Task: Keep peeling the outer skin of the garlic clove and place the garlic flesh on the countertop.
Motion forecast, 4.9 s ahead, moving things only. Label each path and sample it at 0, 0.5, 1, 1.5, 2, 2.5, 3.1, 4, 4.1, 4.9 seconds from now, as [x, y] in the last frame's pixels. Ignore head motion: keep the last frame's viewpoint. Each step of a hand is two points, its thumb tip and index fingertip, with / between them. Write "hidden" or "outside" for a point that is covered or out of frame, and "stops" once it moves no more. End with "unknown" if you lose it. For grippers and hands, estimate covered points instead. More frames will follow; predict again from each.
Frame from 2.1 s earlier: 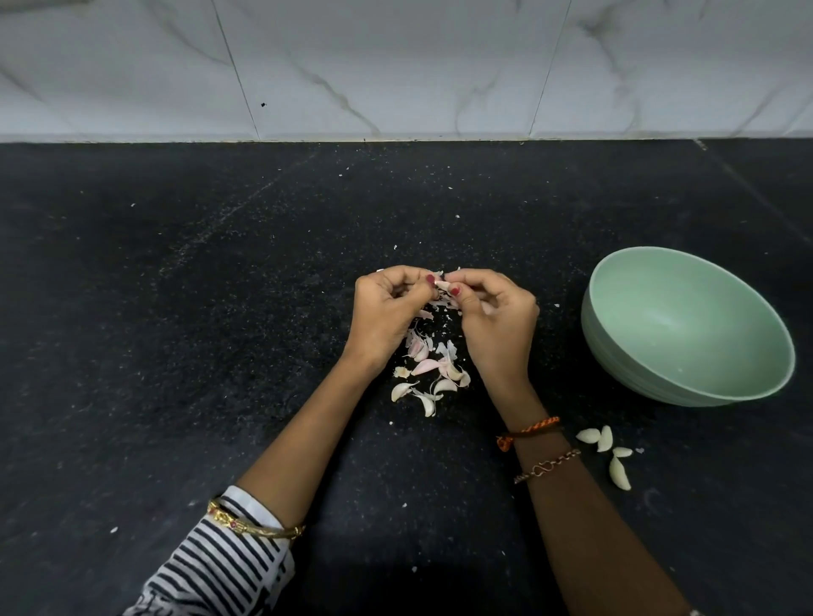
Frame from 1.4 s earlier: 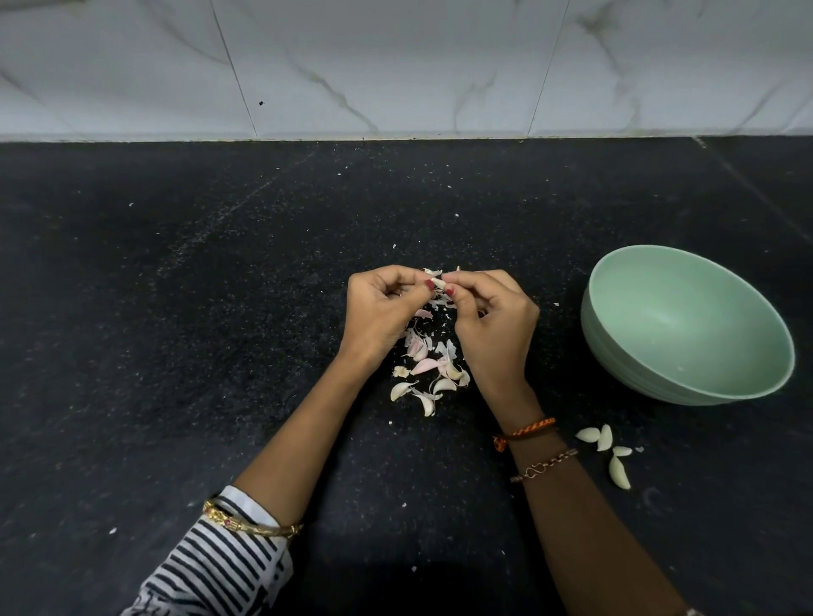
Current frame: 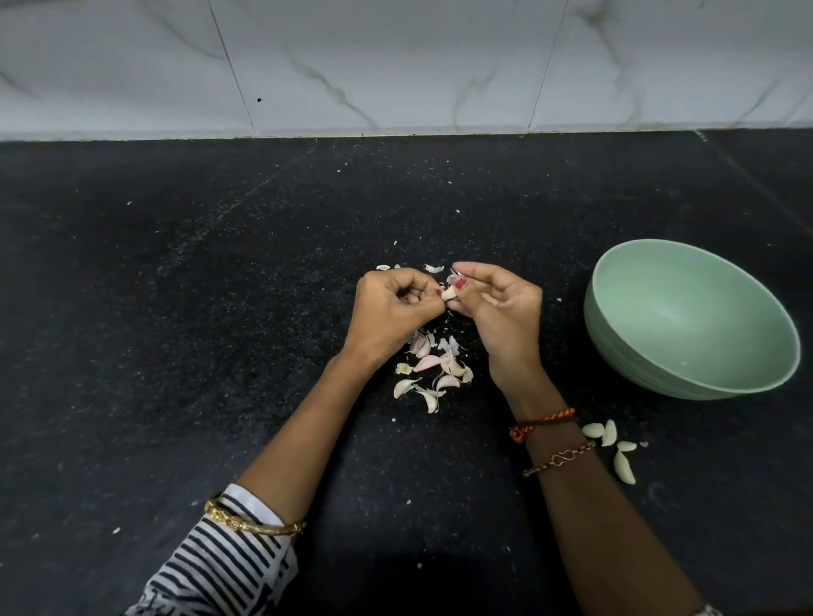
garlic clove: [450, 293] [448, 286] [453, 281] [447, 283] [448, 282] [444, 297] [452, 285] [450, 281] stops
left hand: [441, 297]/[445, 298] [410, 262]/[396, 300] [441, 288]/[439, 272] [430, 288]/[430, 267] [439, 272]/[444, 269] [441, 290]/[439, 302] [430, 274]/[418, 299] [445, 269]/[451, 287] [441, 267]/[452, 291] [433, 260]/[437, 274]
right hand: [453, 281]/[453, 264] [442, 287]/[442, 267] [455, 280]/[455, 264] [452, 281]/[455, 270] [453, 278]/[455, 264] [446, 282]/[445, 267] [456, 277]/[456, 269] [456, 270]/[454, 282] [461, 271]/[455, 280] [455, 259]/[452, 280]

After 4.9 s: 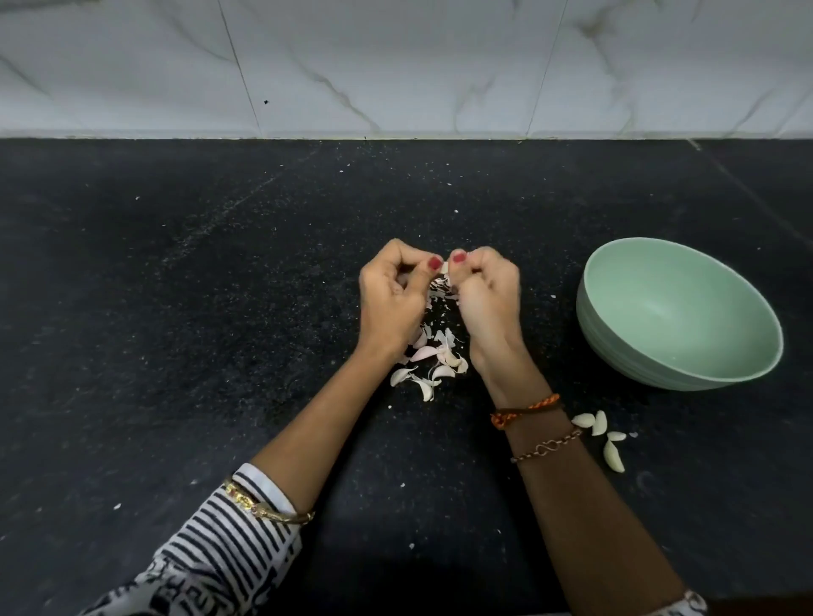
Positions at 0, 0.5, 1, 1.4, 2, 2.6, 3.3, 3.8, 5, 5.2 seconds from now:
garlic clove: [445, 268] [443, 261] [423, 254] [431, 256] [423, 257] [428, 259] [434, 256] [450, 259] [432, 265] [426, 269]
left hand: [431, 254]/[434, 266] [431, 247]/[436, 261] [409, 243]/[414, 257] [415, 241]/[419, 252] [409, 242]/[416, 253] [411, 245]/[420, 259] [425, 258]/[437, 260] [400, 261]/[414, 282] [426, 256]/[423, 253] [416, 256]/[415, 248]
right hand: [452, 253]/[449, 272] [458, 244]/[453, 271] [439, 227]/[431, 254] [447, 240]/[440, 262] [439, 265]/[437, 247] [437, 264]/[432, 260] [440, 262]/[432, 251] [455, 256]/[442, 252] [437, 257]/[433, 266] [431, 257]/[423, 280]

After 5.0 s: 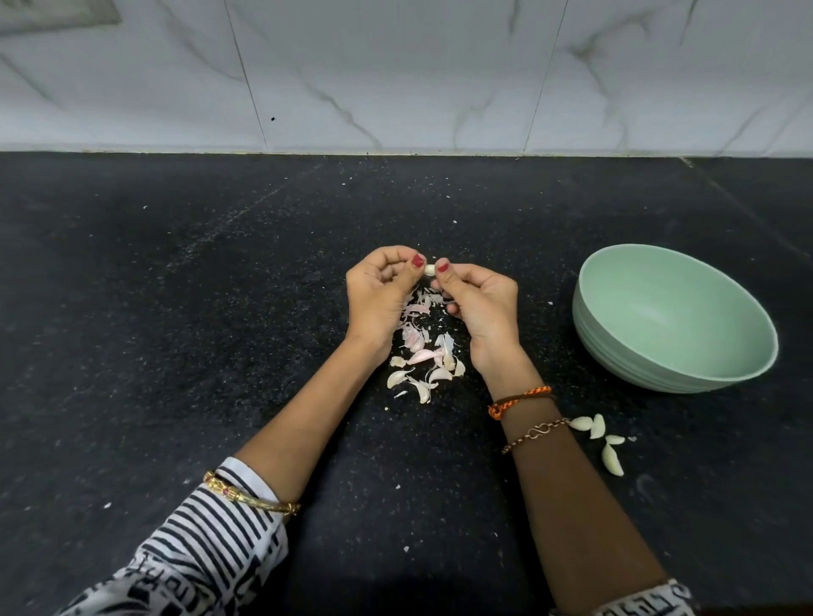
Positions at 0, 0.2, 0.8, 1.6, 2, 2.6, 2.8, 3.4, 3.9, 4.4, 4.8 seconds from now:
garlic clove: [429, 269] [423, 273] [477, 295] [560, 360] [606, 396] stops
small pinkish garlic clove: [413, 338] [413, 338] [413, 338] [413, 338] [413, 338] [413, 338] [408, 331] [400, 318] [445, 276] [437, 282] [426, 278]
left hand: [423, 261]/[420, 257] [414, 261]/[412, 252] [439, 268]/[437, 290] [439, 292]/[449, 281] [429, 291]/[438, 284] [391, 281]/[412, 265] [397, 280]/[414, 265] [390, 269]/[402, 256] [429, 280]/[431, 269] [430, 285]/[429, 275] [421, 283]/[421, 268]
right hand: [435, 261]/[430, 270] [428, 261]/[421, 283] [467, 288]/[462, 285] [594, 408]/[607, 392] [485, 351]/[477, 332] [404, 332]/[412, 321] [400, 333]/[414, 340] [387, 328]/[399, 331] [443, 279]/[438, 267] [448, 282]/[441, 275] [444, 281]/[434, 275]

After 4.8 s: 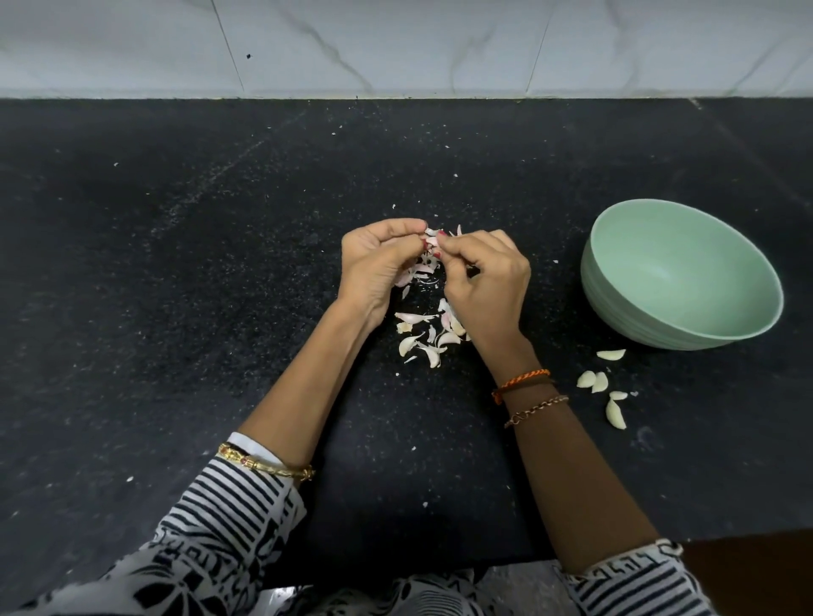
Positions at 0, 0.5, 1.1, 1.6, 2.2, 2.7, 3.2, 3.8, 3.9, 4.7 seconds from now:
small pinkish garlic clove: [432, 240] [443, 237] [435, 243] [434, 242] [441, 234] [440, 235] [457, 222] [444, 238] [443, 238] [465, 214]
left hand: [427, 245]/[427, 230] [435, 237]/[443, 236] [426, 250]/[446, 243] [423, 252]/[436, 252] [438, 234]/[428, 211] [438, 237]/[427, 215] [427, 233]/[431, 221] [444, 244]/[449, 239] [442, 246]/[448, 242] [434, 231]/[442, 249]
right hand: [450, 242]/[440, 237] [448, 239]/[443, 225] [455, 246]/[444, 243] [444, 246]/[436, 243] [449, 241]/[445, 227] [454, 237]/[447, 237] [459, 229]/[455, 215] [457, 240]/[449, 225] [458, 240]/[448, 228] [461, 225]/[460, 207]

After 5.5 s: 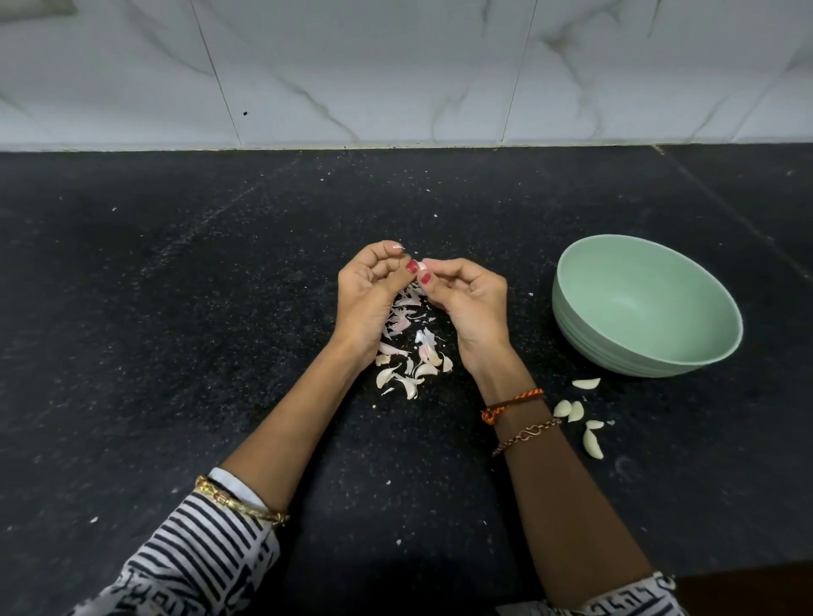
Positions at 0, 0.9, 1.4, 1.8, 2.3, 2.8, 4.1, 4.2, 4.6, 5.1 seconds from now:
left hand: [415, 265]/[408, 250] [415, 270]/[408, 255] [413, 268]/[408, 263] [419, 269]/[416, 264] [417, 272]/[415, 256] [416, 276]/[404, 254] [415, 273]/[403, 251] [414, 274]/[400, 249] [407, 275]/[388, 245] [405, 265]/[400, 245]
right hand: [416, 277]/[418, 264] [410, 284]/[414, 279] [408, 286]/[415, 280] [423, 273]/[425, 264] [423, 273]/[418, 259] [417, 275]/[415, 268] [422, 273]/[420, 264] stops

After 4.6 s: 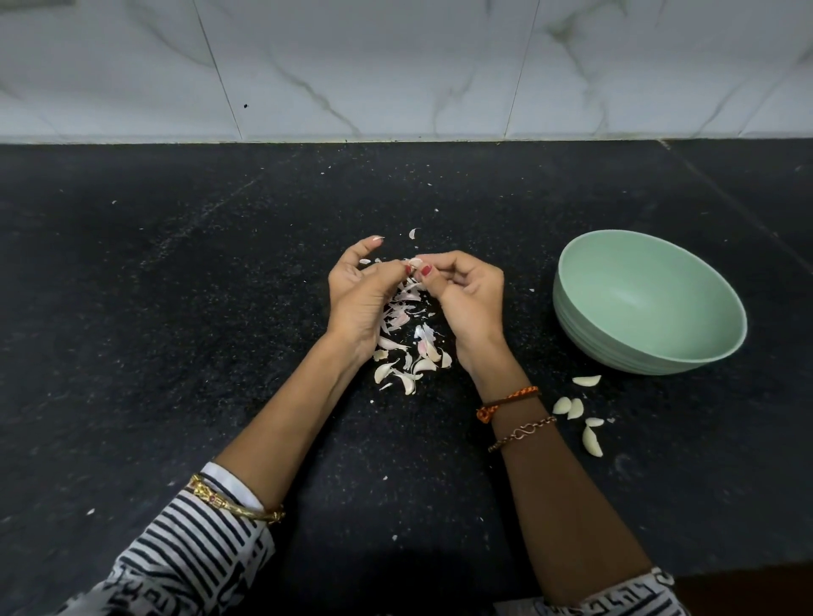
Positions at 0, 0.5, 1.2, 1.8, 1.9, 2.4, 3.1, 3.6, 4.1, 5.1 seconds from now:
small pinkish garlic clove: [417, 264] [421, 262] [417, 277] [431, 260] [433, 259] [419, 271] [433, 261] [428, 269] [427, 267] [407, 260]
left hand: [406, 269]/[387, 239] [405, 260]/[400, 239] [411, 269]/[401, 229] [390, 262]/[383, 232] [389, 257]/[391, 235] [414, 273]/[403, 243] [406, 253]/[407, 246] [420, 265]/[422, 261] [415, 264]/[418, 257] [404, 259]/[403, 242]
right hand: [419, 268]/[415, 259] [429, 263]/[417, 256] [427, 283]/[424, 280] [429, 267]/[419, 257] [432, 267]/[426, 255] [424, 271]/[419, 268] [433, 266]/[427, 259] [431, 261]/[422, 277] [438, 255]/[432, 281] [426, 263]/[423, 252]

